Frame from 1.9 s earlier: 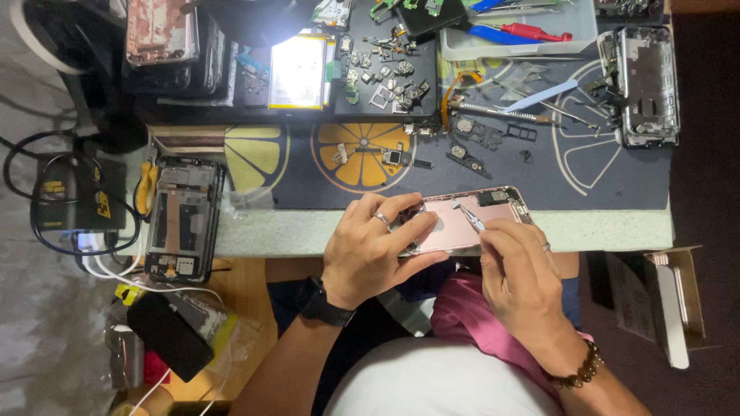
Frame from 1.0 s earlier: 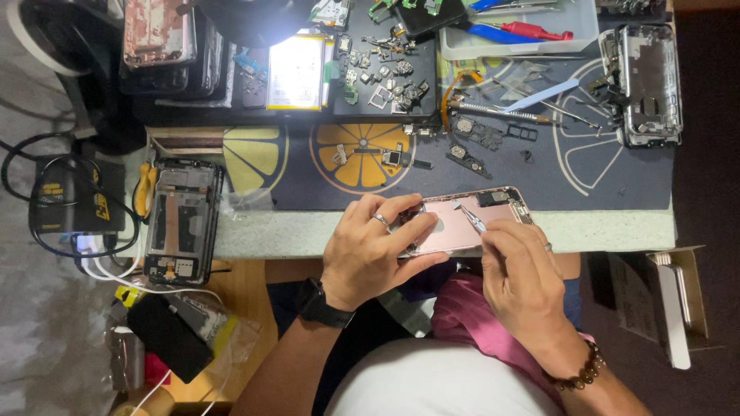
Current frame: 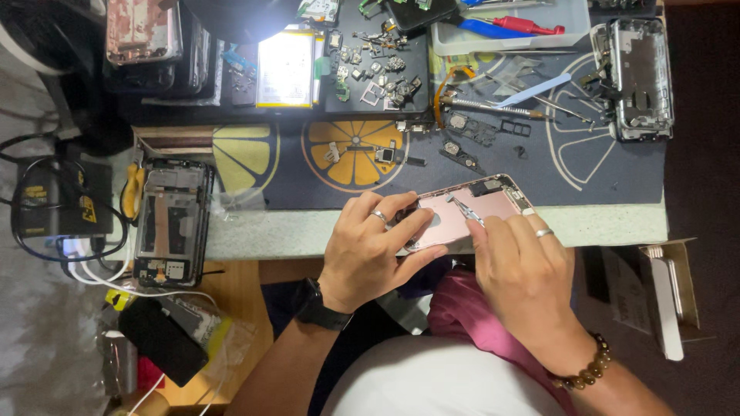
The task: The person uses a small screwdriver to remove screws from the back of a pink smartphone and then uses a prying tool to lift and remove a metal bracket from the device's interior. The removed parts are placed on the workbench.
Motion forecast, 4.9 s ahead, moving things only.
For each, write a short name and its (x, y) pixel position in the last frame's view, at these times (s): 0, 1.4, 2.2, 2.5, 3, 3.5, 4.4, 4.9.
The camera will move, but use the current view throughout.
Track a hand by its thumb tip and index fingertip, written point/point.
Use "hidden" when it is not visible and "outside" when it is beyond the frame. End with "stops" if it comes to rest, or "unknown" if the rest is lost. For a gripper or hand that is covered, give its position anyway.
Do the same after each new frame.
small silver screwdriver with red cap: (474, 218) (474, 219) (477, 217) (478, 219) (488, 224) (520, 236) (517, 247) (531, 238)
left hand: (441, 251)/(428, 212) (444, 254)/(428, 215) (443, 257)/(429, 221) (440, 256)/(429, 220) (435, 260)/(435, 222) (447, 229)/(446, 213) (459, 161)/(454, 163) (454, 186)/(451, 181)
right hand: (473, 226)/(488, 234) (480, 234)/(481, 221) (482, 229)/(485, 219) (487, 231)/(488, 220) (498, 237)/(495, 227) (518, 243)/(525, 229) (520, 254)/(523, 242) (535, 246)/(544, 236)

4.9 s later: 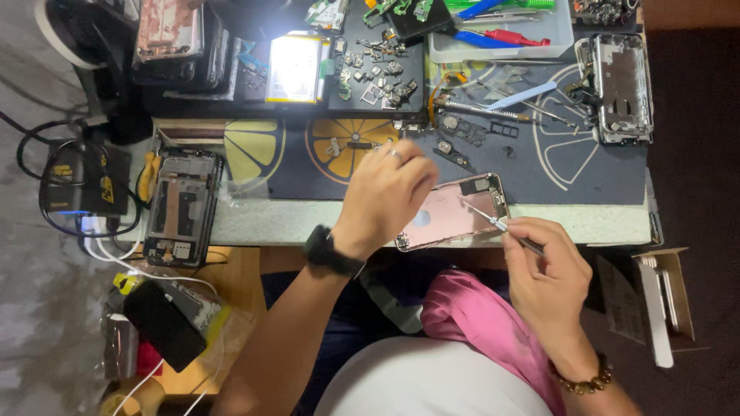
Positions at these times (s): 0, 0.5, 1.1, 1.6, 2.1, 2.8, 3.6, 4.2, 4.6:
small silver screwdriver with red cap: (504, 228) (480, 216) (471, 211) (471, 211) (472, 210) (465, 201) stops
left hand: (433, 179)/(430, 174) (430, 242)/(426, 202) (428, 241)/(421, 199) (429, 242)/(420, 200) (429, 243)/(420, 199) (428, 238)/(421, 200) (425, 242)/(422, 202) stops
right hand: (509, 236)/(515, 226) (482, 224)/(489, 215) (475, 220)/(477, 211) (475, 215)/(479, 208) (477, 212)/(483, 207) (472, 207)/(481, 207) (469, 218)/(471, 200) (474, 219)/(478, 204) (477, 217)/(474, 201)

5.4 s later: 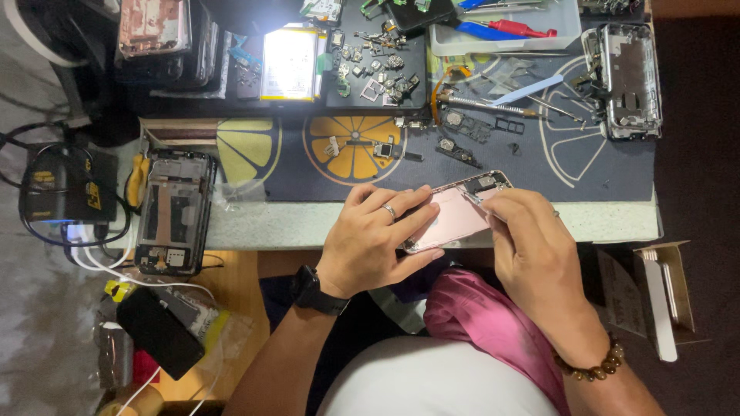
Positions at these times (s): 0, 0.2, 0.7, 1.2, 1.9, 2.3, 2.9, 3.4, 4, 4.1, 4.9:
small silver screwdriver with red cap: (480, 202) (485, 206) (516, 225) (527, 225) (521, 225) (505, 225) (468, 218) (454, 215) (455, 213) (455, 213) (446, 208)
left hand: (439, 253)/(434, 208) (436, 254)/(435, 208) (437, 220)/(443, 199) (444, 179)/(441, 177) (416, 173)/(419, 163) (413, 204)/(381, 194) (430, 246)/(414, 221) stops
right hand: (497, 220)/(493, 202) (500, 221)/(497, 205) (515, 231)/(521, 222) (526, 233)/(534, 225) (522, 229)/(531, 220) (505, 227)/(513, 222) (474, 227)/(478, 221) (462, 225)/(464, 219) (463, 226)/(466, 220) (463, 226)/(466, 220) (455, 221)/(474, 231)

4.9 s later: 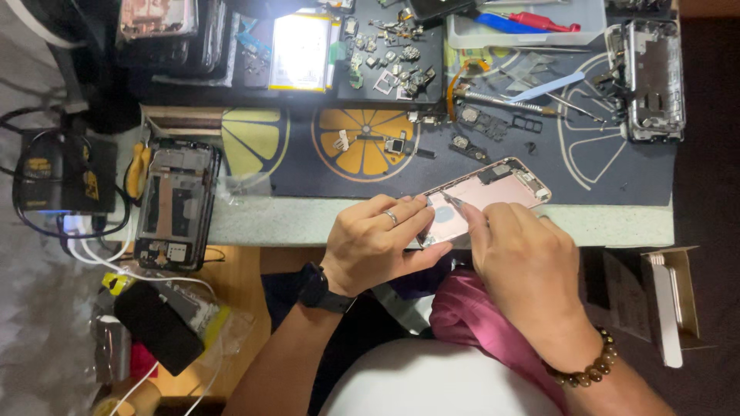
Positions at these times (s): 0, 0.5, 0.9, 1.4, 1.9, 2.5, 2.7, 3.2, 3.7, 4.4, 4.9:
small silver screwdriver with red cap: (460, 206) (468, 208) (459, 206) (461, 205) (469, 206) (511, 224) (520, 227) (547, 228) (526, 226) (471, 218) (467, 212)
left hand: (444, 244)/(427, 214) (443, 244)/(426, 214) (445, 246)/(426, 216) (447, 246)/(426, 217) (447, 252)/(428, 220) (440, 222)/(438, 201) (449, 218)/(446, 200) (467, 143)/(465, 144) (447, 242)/(434, 198) (445, 250)/(427, 197) (444, 250)/(425, 193)
right hand: (469, 219)/(489, 230) (475, 224)/(476, 198) (474, 226)/(471, 208) (474, 229)/(473, 209) (482, 225)/(481, 209) (513, 231)/(517, 221) (523, 237)/(530, 223) (543, 235)/(552, 224) (527, 230)/(535, 222) (478, 228)/(483, 222) (474, 222)/(478, 217)

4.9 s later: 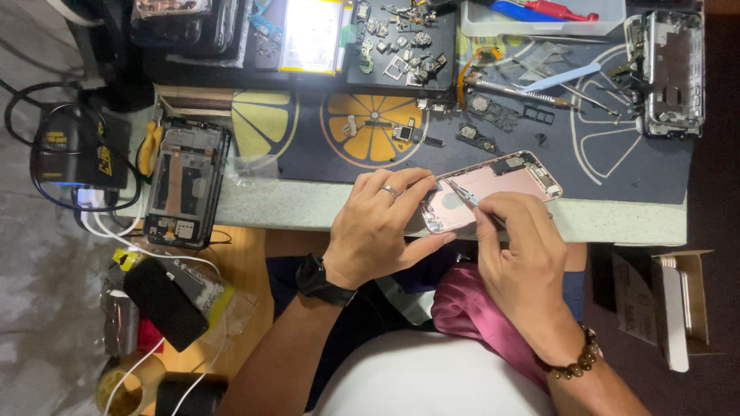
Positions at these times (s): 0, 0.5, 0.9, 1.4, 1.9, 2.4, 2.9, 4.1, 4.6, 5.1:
small silver screwdriver with red cap: (474, 201) (473, 203) (474, 202) (468, 196) (461, 185) (458, 187) (449, 184) (463, 187) (467, 190) (518, 208)
left hand: (449, 239)/(433, 180) (450, 238)/(429, 177) (450, 237)/(429, 177) (450, 234)/(431, 177) (442, 225)/(430, 175) (442, 226)/(429, 179) (443, 227)/(430, 180) (447, 231)/(431, 177) (447, 236)/(432, 177) (446, 249)/(439, 174)
right hand: (481, 212)/(486, 207) (481, 213)/(485, 208) (481, 212)/(488, 207) (471, 208)/(481, 198) (467, 194)/(478, 191) (457, 196)/(474, 188) (454, 205)/(462, 192) (472, 199)/(479, 187) (479, 206)/(479, 192) (520, 215)/(521, 207)

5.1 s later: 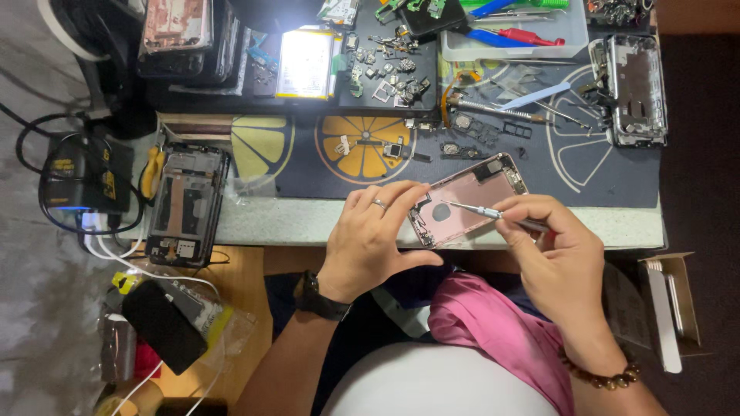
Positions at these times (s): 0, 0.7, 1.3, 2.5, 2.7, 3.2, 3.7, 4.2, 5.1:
small silver screwdriver with red cap: (501, 216) (528, 226) (513, 226) (443, 214) (440, 212) (436, 211) (433, 211) (430, 211) (438, 209)
left hand: (436, 259)/(425, 188) (445, 179)/(443, 177) (424, 185)/(428, 168) (438, 242)/(414, 201) stops
right hand: (503, 222)/(504, 215) (525, 234)/(532, 227) (516, 232)/(525, 225) (455, 226)/(458, 221) (449, 221)/(456, 215) (447, 229)/(451, 220) (449, 247)/(443, 220) (452, 250)/(437, 218) (458, 234)/(448, 213)

